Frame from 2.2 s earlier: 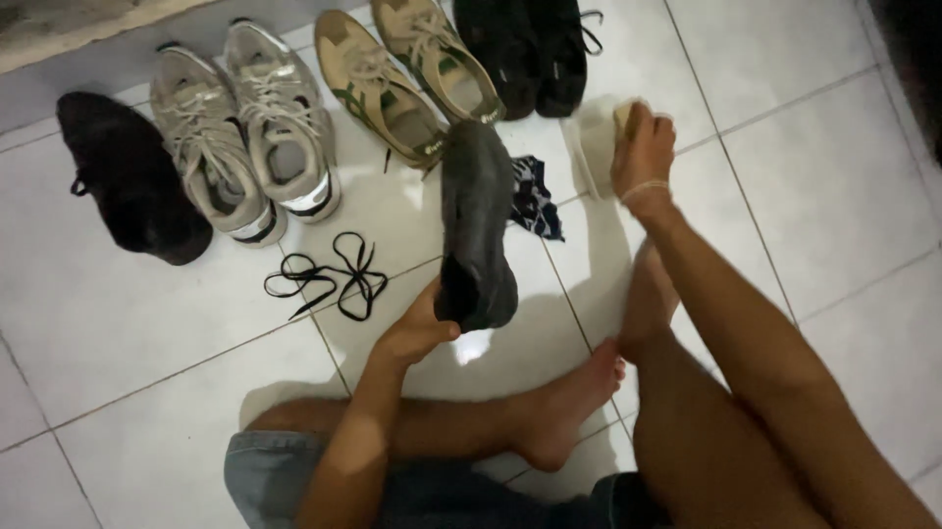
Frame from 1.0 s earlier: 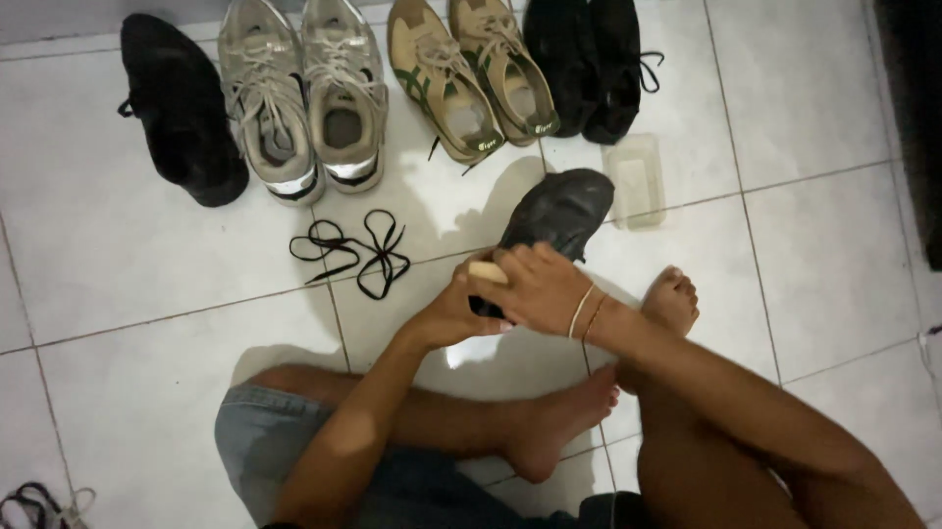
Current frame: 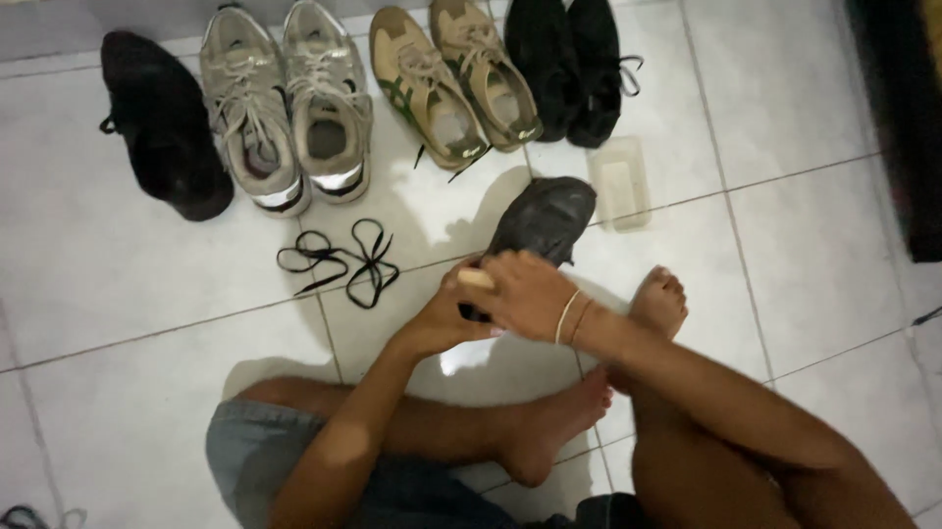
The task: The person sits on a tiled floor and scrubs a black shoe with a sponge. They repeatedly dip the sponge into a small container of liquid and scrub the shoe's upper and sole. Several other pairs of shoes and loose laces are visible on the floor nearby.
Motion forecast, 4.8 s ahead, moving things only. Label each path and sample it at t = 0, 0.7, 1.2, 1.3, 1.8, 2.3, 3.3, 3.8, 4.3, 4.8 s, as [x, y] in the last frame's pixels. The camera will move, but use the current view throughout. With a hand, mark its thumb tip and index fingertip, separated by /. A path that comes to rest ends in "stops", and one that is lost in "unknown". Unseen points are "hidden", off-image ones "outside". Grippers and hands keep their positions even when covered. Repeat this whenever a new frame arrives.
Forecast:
black shoe without laces: [530, 240] [517, 258] [511, 263] [503, 266] [503, 265] [507, 255] [496, 222] [503, 228] [505, 228] [509, 244]
small tan sponge: [474, 279] [578, 177] [559, 186] [517, 227] [517, 226] [536, 207] [636, 166] [617, 182] [585, 148] [573, 148]
left hand: [504, 335]/[478, 260] [502, 339]/[470, 257] [500, 338]/[468, 260] [496, 339]/[464, 261] [498, 339]/[466, 260] [497, 334]/[468, 258] [491, 312]/[455, 242] [490, 314]/[461, 249] [480, 309]/[465, 250] [491, 327]/[473, 256]
right hand: [479, 308]/[464, 295] [565, 204]/[561, 165] [547, 211]/[542, 174] [515, 248]/[528, 238] [505, 228]/[510, 240] [520, 211]/[536, 223] [627, 183]/[649, 153] [620, 202]/[628, 176] [578, 172]/[599, 136] [562, 172]/[557, 140]

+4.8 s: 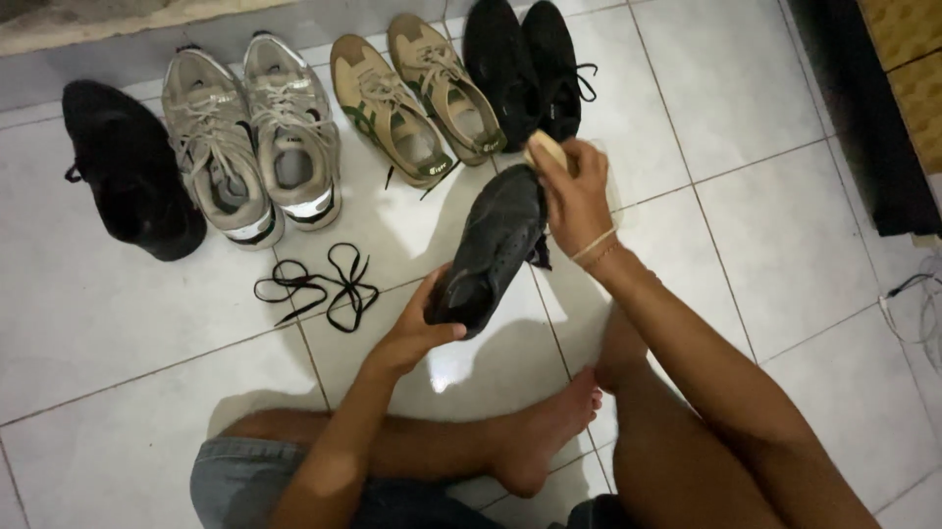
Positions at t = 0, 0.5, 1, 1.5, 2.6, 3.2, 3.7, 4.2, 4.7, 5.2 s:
black shoe without laces: [490, 250] [492, 249] [483, 245] [475, 235] [423, 233] [436, 253] [460, 278] [446, 281] [459, 294] [461, 295]
small tan sponge: [546, 150] [546, 159] [520, 164] [514, 162] [453, 281] [453, 279] [648, 157] [603, 172] [491, 225] [481, 227]
left hand: [478, 335]/[456, 264] [461, 332]/[454, 268] [452, 332]/[452, 273] [457, 323]/[451, 259] [466, 318]/[449, 272] [423, 275]/[438, 276] [430, 301]/[444, 278] [417, 300]/[430, 279] [434, 309]/[451, 288] [443, 308]/[444, 292]
right hand: [538, 175]/[529, 143] [544, 184]/[532, 155] [523, 193]/[517, 157] [515, 188]/[506, 150] [461, 297]/[444, 280] [468, 302]/[456, 278] [636, 179]/[660, 148] [603, 194]/[617, 165] [490, 252]/[468, 225] [464, 233]/[481, 236]

